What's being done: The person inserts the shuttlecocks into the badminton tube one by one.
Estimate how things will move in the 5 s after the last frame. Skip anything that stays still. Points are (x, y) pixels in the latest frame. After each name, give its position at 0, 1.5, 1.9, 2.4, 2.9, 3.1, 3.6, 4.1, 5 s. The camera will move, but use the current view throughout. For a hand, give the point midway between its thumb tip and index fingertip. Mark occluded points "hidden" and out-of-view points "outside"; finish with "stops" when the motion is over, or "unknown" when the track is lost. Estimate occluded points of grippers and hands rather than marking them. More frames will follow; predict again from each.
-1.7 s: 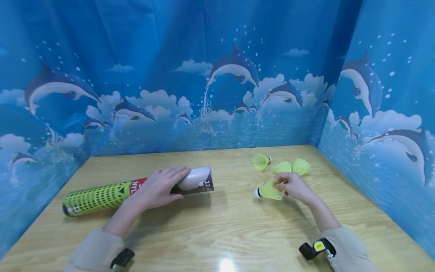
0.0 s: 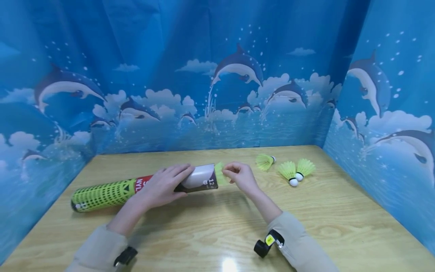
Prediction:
right hand: (222, 171) (214, 172) (214, 172) (216, 172) (232, 168) (242, 164) (281, 156) (311, 156) (311, 166)

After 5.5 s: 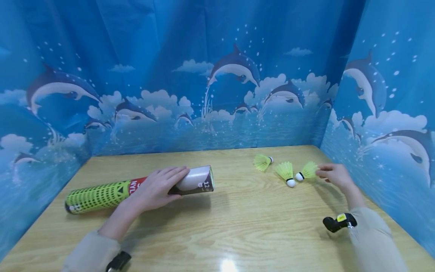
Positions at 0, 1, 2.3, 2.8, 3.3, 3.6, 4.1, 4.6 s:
yellow shuttlecock: (307, 172) (286, 164) (238, 170) (225, 173) (219, 173) (217, 173) stops
right hand: (317, 170) (296, 164) (248, 168) (235, 172) (227, 173) (223, 174) (220, 177) (218, 177)

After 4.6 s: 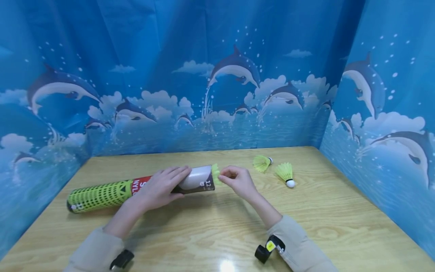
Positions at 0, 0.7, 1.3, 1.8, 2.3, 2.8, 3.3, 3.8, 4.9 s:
right hand: (218, 177) (211, 181) (211, 184) (226, 179) (249, 170) (275, 161) (289, 159) (289, 162) (294, 171)

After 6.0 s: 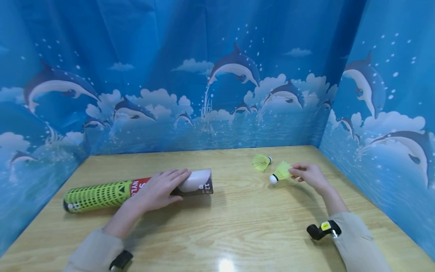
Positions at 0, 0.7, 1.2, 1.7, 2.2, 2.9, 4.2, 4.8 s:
yellow shuttlecock: (281, 173) (261, 172) (247, 174) (232, 174) (222, 175) (217, 174) (211, 176) hidden
right hand: (290, 169) (270, 168) (255, 171) (242, 172) (232, 173) (223, 174) (212, 181) (209, 183)

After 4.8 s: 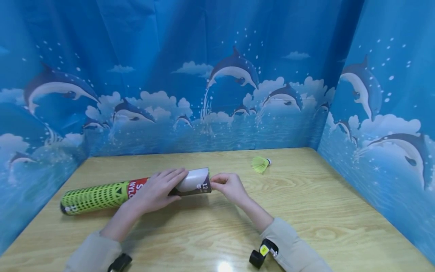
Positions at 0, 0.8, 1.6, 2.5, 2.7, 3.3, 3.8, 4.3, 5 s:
yellow shuttlecock: (261, 164) (261, 164) (261, 164) (261, 164) (259, 164) (261, 165) (264, 167) (257, 169) (245, 172)
right hand: (208, 184) (213, 185) (244, 164) (267, 156) (266, 157) (267, 163) (271, 164) (265, 167) (251, 167)

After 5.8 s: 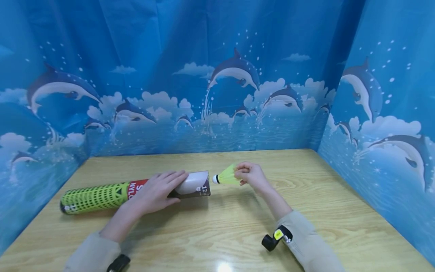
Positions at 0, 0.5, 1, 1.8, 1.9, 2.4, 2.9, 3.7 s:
yellow shuttlecock: (227, 176) (217, 179) (215, 181) (212, 181) stops
right hand: (234, 172) (223, 175) (216, 177) (214, 176) (213, 176) (209, 177) stops

